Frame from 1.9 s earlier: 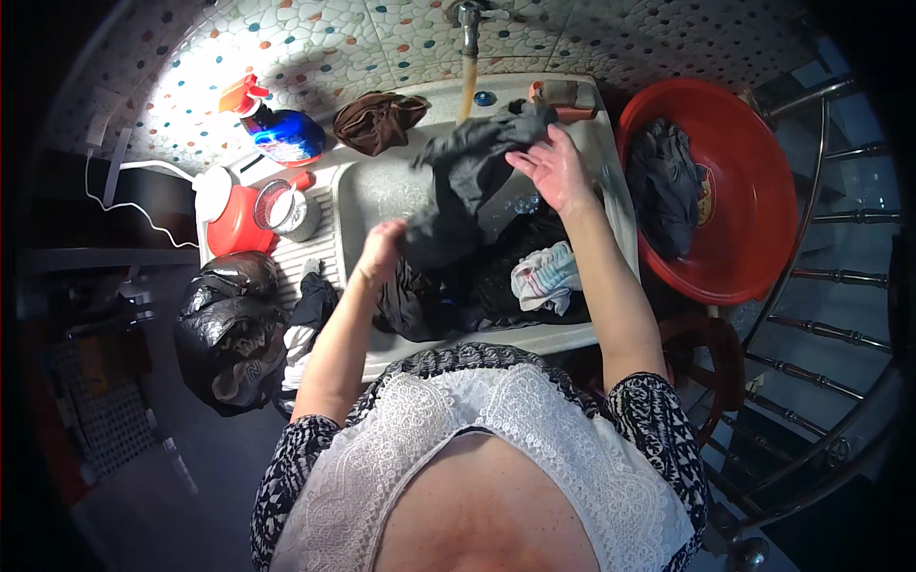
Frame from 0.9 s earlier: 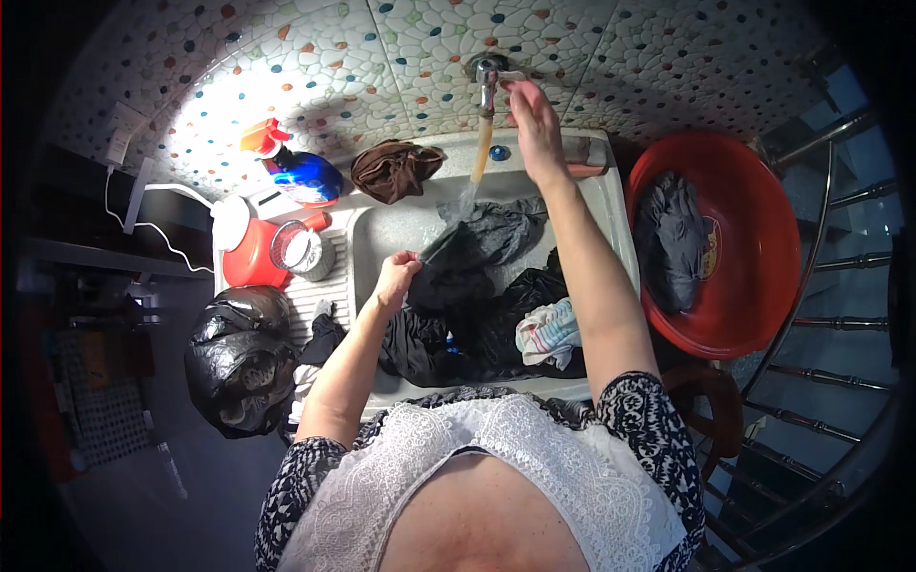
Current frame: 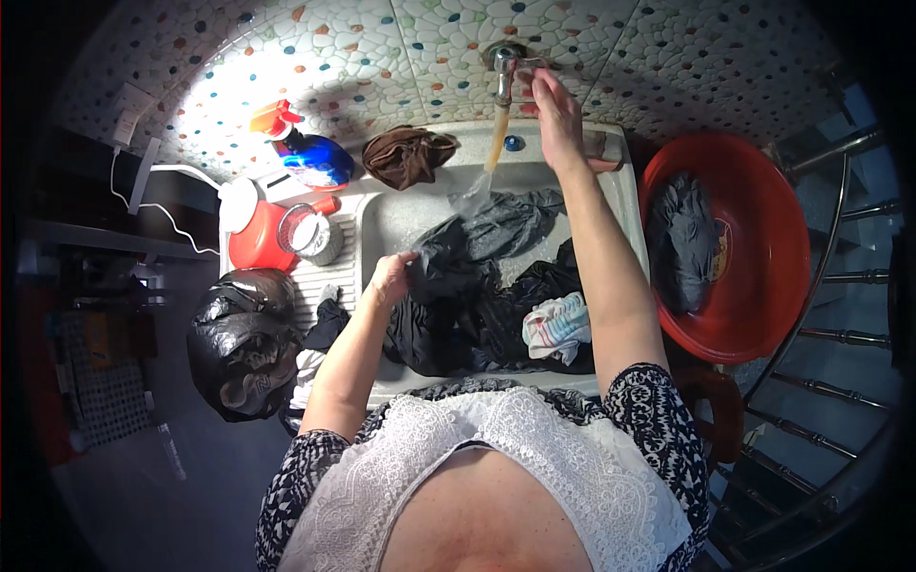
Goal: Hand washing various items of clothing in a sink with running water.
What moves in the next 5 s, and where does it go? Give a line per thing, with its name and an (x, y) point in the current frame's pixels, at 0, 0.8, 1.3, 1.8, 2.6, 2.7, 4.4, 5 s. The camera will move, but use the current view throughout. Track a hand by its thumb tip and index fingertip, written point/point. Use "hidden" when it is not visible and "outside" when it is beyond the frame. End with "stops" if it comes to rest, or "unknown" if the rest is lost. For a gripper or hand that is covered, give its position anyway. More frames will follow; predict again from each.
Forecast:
gray garment: (475, 240) (459, 242) (493, 239) (465, 248) (439, 258) (442, 252) (461, 251) (434, 237)
left hand: (415, 252)/(419, 254) (398, 224)/(401, 226) (467, 263)/(463, 238) (414, 239)/(413, 244) (333, 225)/(338, 220) (319, 232)/(325, 227) (429, 259)/(435, 246) (370, 229)/(401, 222)
right hand: (542, 85)/(524, 85) (506, 233)/(507, 239) (492, 200)/(492, 210) (501, 263)/(514, 229) (529, 254)/(525, 244) (536, 243)/(532, 227) (489, 252)/(494, 239) (476, 265)/(496, 226)

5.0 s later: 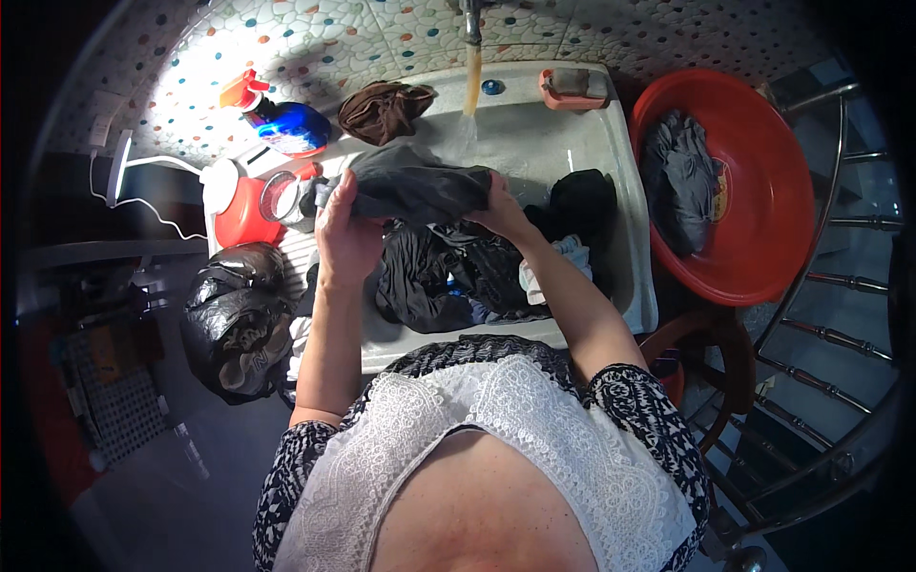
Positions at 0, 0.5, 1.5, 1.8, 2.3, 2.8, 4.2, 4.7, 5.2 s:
gray garment: (415, 186) (415, 203) (407, 221) (408, 225) (411, 218) (497, 209) (555, 245) (567, 251) (567, 251)
black drawstring shorts: (419, 282) (419, 282) (419, 282) (419, 282) (419, 282) (419, 282) (419, 239) (449, 197) (451, 220)
white striped cloth: (561, 266) (561, 266) (545, 268) (556, 258) (457, 293) (550, 291) hidden hidden hidden
left hand: (340, 178)/(371, 166) (390, 178)/(398, 179) (379, 227)/(358, 213) (398, 228)/(372, 204) (388, 231)/(385, 208) (499, 197)/(504, 169) (390, 224)/(387, 218) (413, 190)/(410, 161) (416, 233)/(400, 227)
right hand: (465, 214)/(483, 173) (421, 277)/(425, 261) (562, 293)/(556, 259) (580, 263)/(586, 245) (515, 263)/(510, 244) (574, 296)/(592, 249) (562, 236)/(584, 211) (477, 243)/(476, 192) (481, 229)/(487, 217)

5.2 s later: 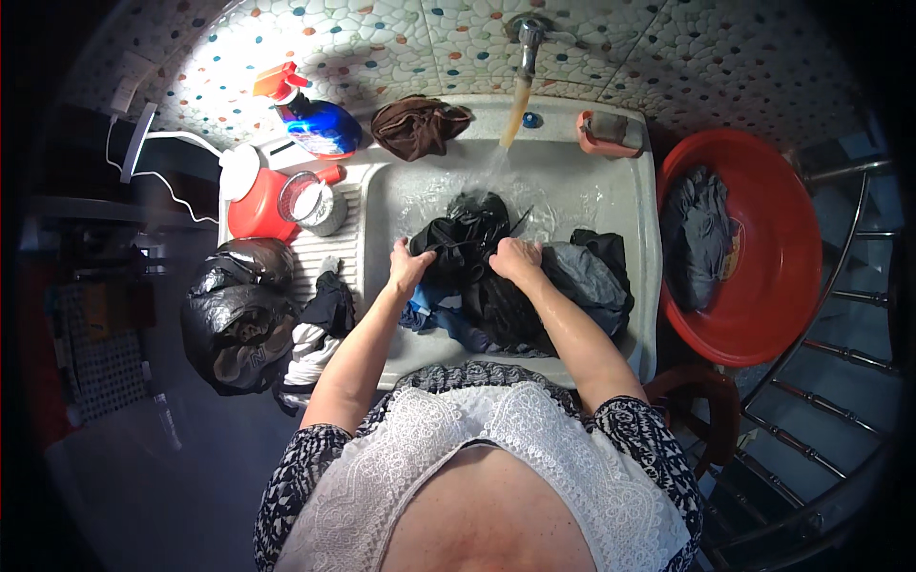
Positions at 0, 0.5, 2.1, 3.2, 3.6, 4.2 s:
black drawstring shorts: (465, 246) (456, 255) (495, 260) (477, 269) (476, 259) (469, 258)
left hand: (429, 254)/(413, 245) (420, 270)/(416, 262) (435, 278)/(430, 269) (417, 270)/(403, 267) (510, 264)/(510, 273) (495, 271)/(496, 272)
right hand: (494, 260)/(501, 247) (474, 224)/(488, 224) (542, 207)/(529, 208) (539, 246)/(537, 249) (539, 271)/(542, 262) (514, 318)/(512, 297)

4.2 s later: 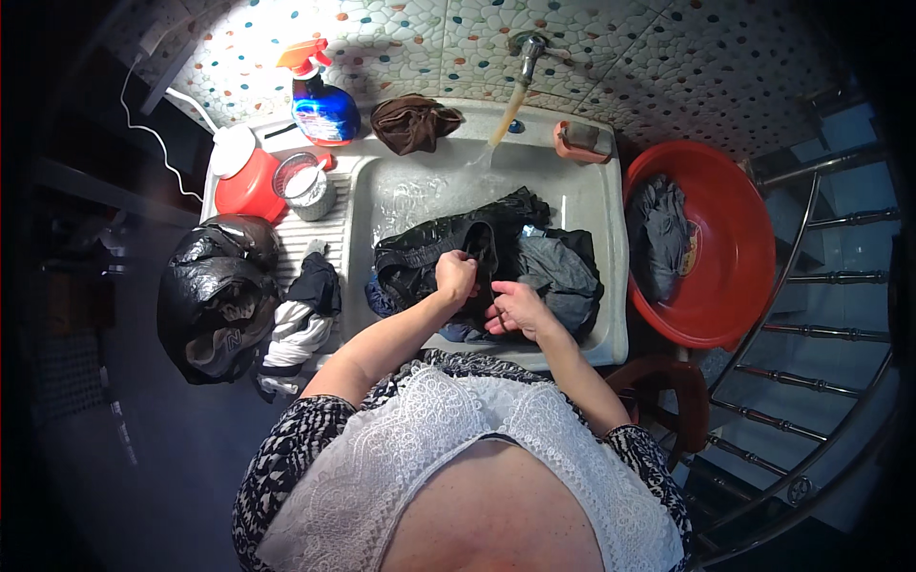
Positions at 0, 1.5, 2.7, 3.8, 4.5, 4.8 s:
black drawstring shorts: (455, 246) (444, 250) (467, 288) (481, 269) (482, 261) (476, 276)
left hand: (476, 262)/(476, 264) (468, 265)/(467, 280) (466, 202)/(460, 236) (442, 225)/(445, 209) (478, 259)/(472, 276) (456, 267)/(458, 270)
right hand: (496, 302)/(492, 286) (464, 265)/(473, 265) (436, 239)/(442, 226) (498, 201)/(489, 214) (512, 243)/(521, 249) (487, 259)/(485, 263)

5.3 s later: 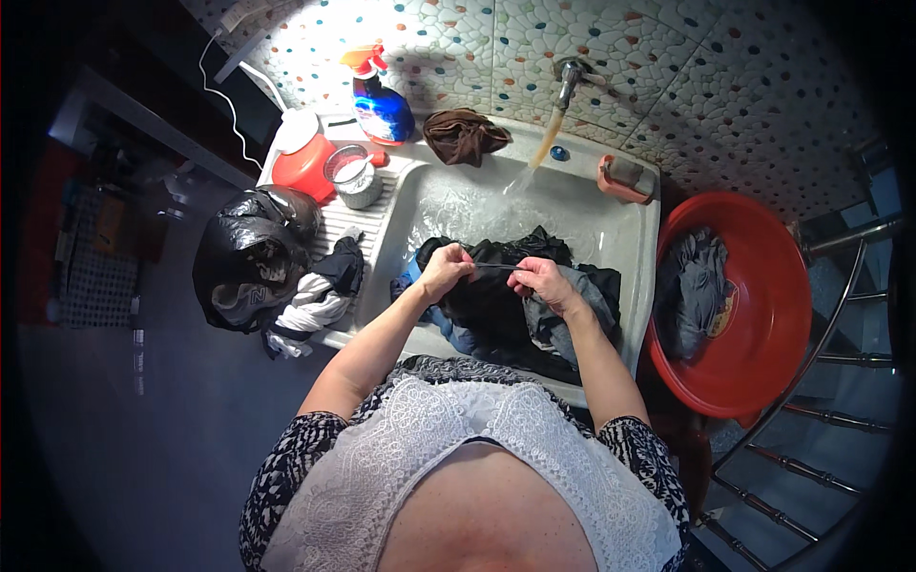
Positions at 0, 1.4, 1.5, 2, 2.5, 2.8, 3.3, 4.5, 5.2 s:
black drawstring shorts: (494, 293) (484, 296) (484, 297) (482, 297) (479, 298) (473, 292) (477, 293) (490, 278) (474, 302)
left hand: (475, 267)/(472, 266) (471, 270)/(467, 276) (472, 269)/(466, 274) (469, 269)/(464, 271) (467, 269)/(463, 272) (462, 261)/(463, 263) (467, 267)/(467, 272) (498, 296)/(491, 305) (441, 286)/(429, 298)
right hand: (515, 271)/(513, 279) (477, 268)/(473, 266) (477, 264)/(473, 261) (472, 256)/(474, 252) (470, 258)/(466, 266) (472, 257)/(470, 269) (470, 273)/(475, 276) (515, 261)/(517, 270) (476, 277)/(467, 269)

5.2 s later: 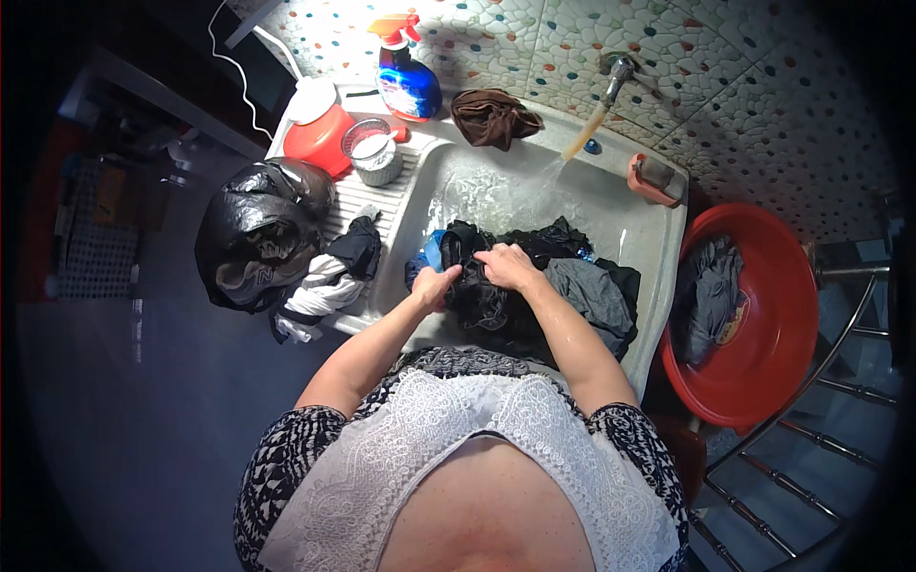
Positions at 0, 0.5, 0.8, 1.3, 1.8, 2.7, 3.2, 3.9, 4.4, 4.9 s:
black drawstring shorts: (490, 289) (485, 277) (474, 278) (483, 254) (533, 187) (522, 239) (527, 250) (538, 248) (507, 258) (507, 209)
left hand: (457, 271)/(442, 281) (429, 247)/(426, 252) (430, 263)/(425, 267) (435, 203)/(435, 198) (388, 122)/(391, 110) (536, 269)/(524, 265) (604, 329)/(557, 335) (511, 181)/(508, 190) (472, 250)/(464, 263) (509, 267)/(504, 273)
right hand: (494, 263)/(484, 254) (535, 276)/(530, 267) (479, 293)/(507, 294) (529, 265)/(539, 267) (689, 192)/(683, 193) (488, 246)/(483, 234) (557, 292)/(548, 282) (548, 255)/(538, 248) (549, 226)/(541, 219) (615, 212)/(601, 180)

